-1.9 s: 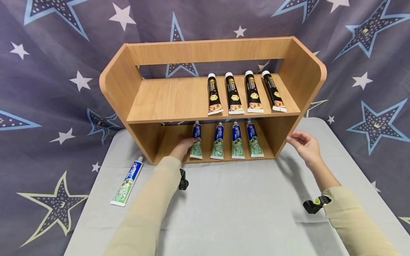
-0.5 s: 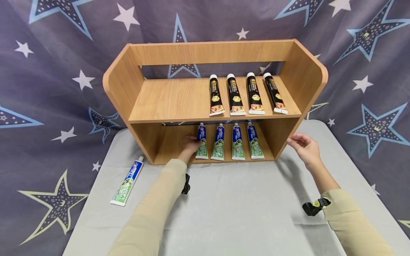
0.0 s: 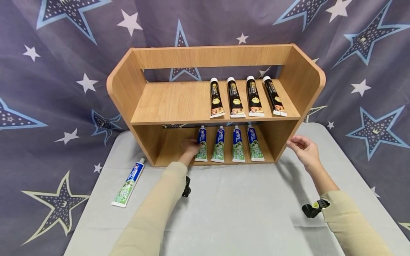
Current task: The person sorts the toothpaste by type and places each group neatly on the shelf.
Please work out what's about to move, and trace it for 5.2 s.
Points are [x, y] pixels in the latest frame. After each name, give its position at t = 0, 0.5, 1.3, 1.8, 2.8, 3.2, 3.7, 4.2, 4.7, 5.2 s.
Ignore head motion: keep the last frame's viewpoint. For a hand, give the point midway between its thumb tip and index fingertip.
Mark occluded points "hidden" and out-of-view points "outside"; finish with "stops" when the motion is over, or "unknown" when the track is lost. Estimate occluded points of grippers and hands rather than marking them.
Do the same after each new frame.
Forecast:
left hand: [196, 143] [196, 143] [194, 144] [189, 151] [173, 167] [162, 173] [145, 175] [133, 174] [129, 173] [128, 175]

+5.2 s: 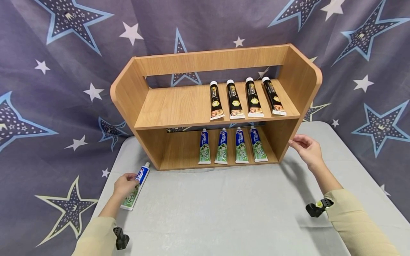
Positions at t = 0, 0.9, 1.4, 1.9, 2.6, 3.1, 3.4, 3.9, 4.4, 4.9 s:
blue and green toothpaste tube: [136, 187] [136, 188] [140, 187] [140, 188] [139, 192] [145, 197] [148, 198] [153, 200] [158, 198] [165, 192]
left hand: [133, 179] [134, 181] [137, 182] [138, 183] [136, 187] [140, 192] [144, 194] [149, 195] [155, 193] [160, 188]

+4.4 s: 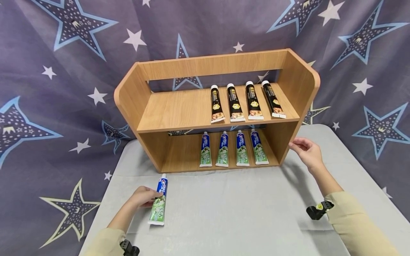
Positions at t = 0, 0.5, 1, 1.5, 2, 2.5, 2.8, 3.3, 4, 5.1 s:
blue and green toothpaste tube: [160, 200] [166, 195] [172, 189] [178, 184] [183, 177] [185, 173] [187, 171] [188, 166] [188, 157] [188, 150]
left hand: [156, 195] [162, 190] [169, 185] [174, 178] [178, 173] [182, 170] [183, 166] [184, 162] [183, 153] [183, 146]

